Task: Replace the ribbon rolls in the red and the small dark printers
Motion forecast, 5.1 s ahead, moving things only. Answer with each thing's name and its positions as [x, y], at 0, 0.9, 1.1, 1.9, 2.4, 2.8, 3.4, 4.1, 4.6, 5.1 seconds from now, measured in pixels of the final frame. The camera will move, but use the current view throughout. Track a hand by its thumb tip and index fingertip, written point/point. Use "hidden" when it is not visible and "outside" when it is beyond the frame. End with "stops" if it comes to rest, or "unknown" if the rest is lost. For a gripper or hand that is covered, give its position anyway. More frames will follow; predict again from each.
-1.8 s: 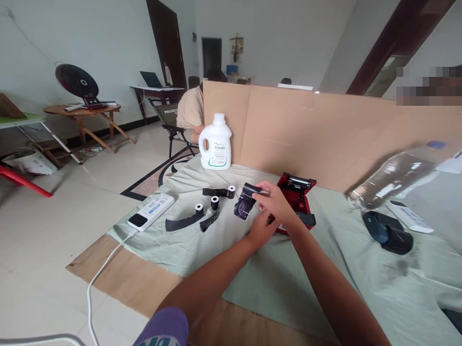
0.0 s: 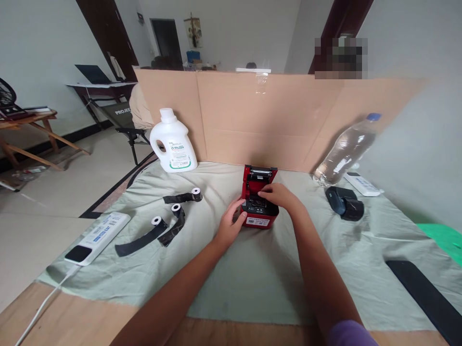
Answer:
red and black printer: [259, 203] [260, 202] [260, 202] [259, 202] [259, 203] [257, 204] [257, 203] [238, 174] [192, 170] [185, 176]
left hand: [244, 211]/[246, 199] [251, 216]/[259, 203] [250, 215]/[249, 192] [248, 217]/[244, 195] [244, 207]/[248, 198] [245, 196]/[245, 186] [245, 197]/[245, 187] [223, 169]/[227, 167] unknown
right hand: [260, 193]/[261, 195] [274, 197]/[272, 182] [273, 198]/[271, 182] [274, 199]/[275, 186] [274, 200]/[272, 187] [274, 199]/[271, 184] [274, 199]/[269, 185] [241, 193]/[249, 170] [195, 182]/[198, 164] [219, 192]/[218, 185]

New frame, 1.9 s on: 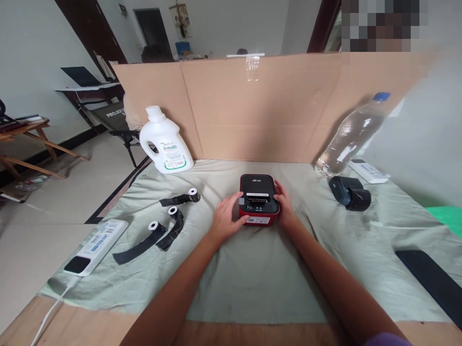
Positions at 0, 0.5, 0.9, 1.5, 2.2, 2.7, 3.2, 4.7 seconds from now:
red and black printer: [258, 200] [257, 201] [256, 202] [256, 200] [233, 172] [186, 170] [180, 177] [180, 177]
small dark printer: [348, 191] [348, 191] [348, 191] [348, 191] [348, 191] [348, 191] [348, 191] [259, 197]
left hand: [247, 216]/[241, 194] [241, 207]/[245, 197] [243, 195]/[242, 184] [242, 196]/[242, 185] [217, 167]/[222, 165] unknown
right hand: [273, 195]/[273, 181] [273, 197]/[271, 182] [273, 195]/[269, 179] [273, 195]/[267, 181] [237, 191]/[244, 167] [190, 183]/[191, 164] [215, 192]/[214, 184] [251, 197]/[261, 182]

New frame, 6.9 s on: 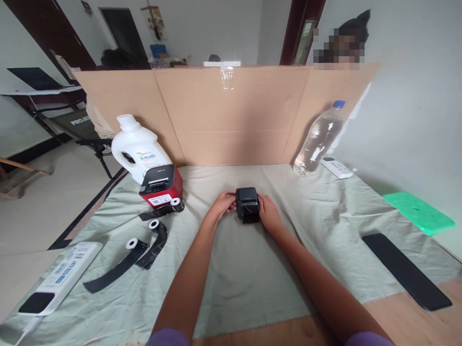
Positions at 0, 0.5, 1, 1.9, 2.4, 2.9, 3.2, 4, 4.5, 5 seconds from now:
black ribbon roll with white core: hidden hidden hidden hidden hidden [246, 198] [246, 198] [184, 237] [154, 266] [155, 268]

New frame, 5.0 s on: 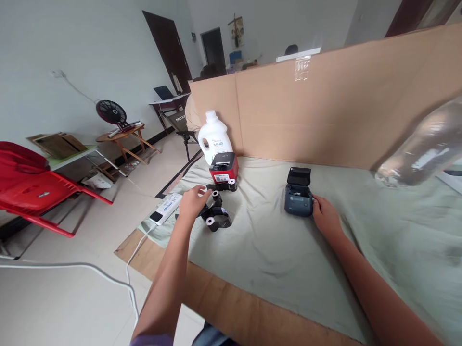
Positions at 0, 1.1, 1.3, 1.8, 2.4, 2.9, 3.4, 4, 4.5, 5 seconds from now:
black ribbon roll with white core: [217, 197] [294, 186] [291, 183] [295, 182] [296, 176] [299, 180] [296, 190] [296, 192] [299, 193] hidden
left hand: [211, 191]/[207, 191] [297, 190]/[291, 176] [293, 187]/[286, 173] [293, 189]/[284, 177] [296, 195]/[289, 193] [299, 207]/[290, 219] [300, 213]/[296, 226] [300, 213]/[296, 226] [307, 219]/[301, 233] [304, 222]/[297, 235]
right hand: [315, 201]/[308, 196] [304, 177]/[296, 182] [303, 184]/[291, 181] [306, 180]/[296, 174] [306, 176]/[300, 175] [306, 181]/[301, 179] [305, 188]/[301, 185] [304, 190]/[304, 187] [306, 176]/[306, 170] [302, 193]/[297, 185]

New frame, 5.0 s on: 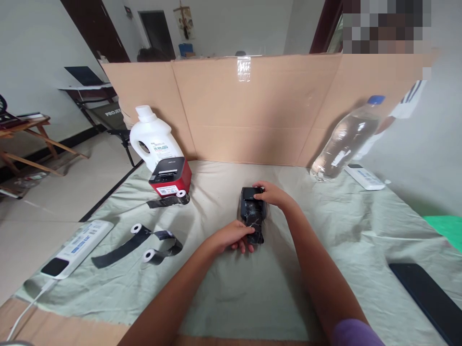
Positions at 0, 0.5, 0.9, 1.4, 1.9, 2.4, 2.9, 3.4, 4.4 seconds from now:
red and black printer: [170, 178] [170, 178] [170, 178] [170, 178] [170, 178] [170, 178] [170, 176] [223, 167] [254, 214]
small dark printer: [253, 204] [253, 203] [274, 205] [346, 203] [342, 201] [339, 197] stops
left hand: [258, 229]/[253, 244] [240, 201]/[237, 214] [267, 195]/[264, 207] [347, 192]/[337, 202] unknown
right hand: [255, 197]/[251, 188] [254, 196]/[261, 191] [286, 192]/[275, 199] [371, 193]/[348, 196] [373, 194]/[359, 190] [283, 197]/[282, 185] unknown

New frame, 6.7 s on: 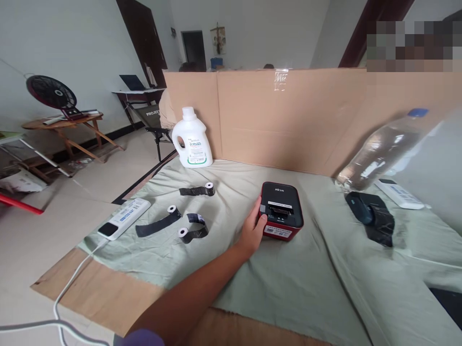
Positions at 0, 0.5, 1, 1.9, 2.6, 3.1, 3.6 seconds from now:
black ribbon roll with white core: hidden hidden hidden [277, 207] [276, 202] [198, 196] [201, 202]
left hand: [263, 214]/[261, 197] [262, 217]/[259, 200] [261, 218]/[264, 208] stops

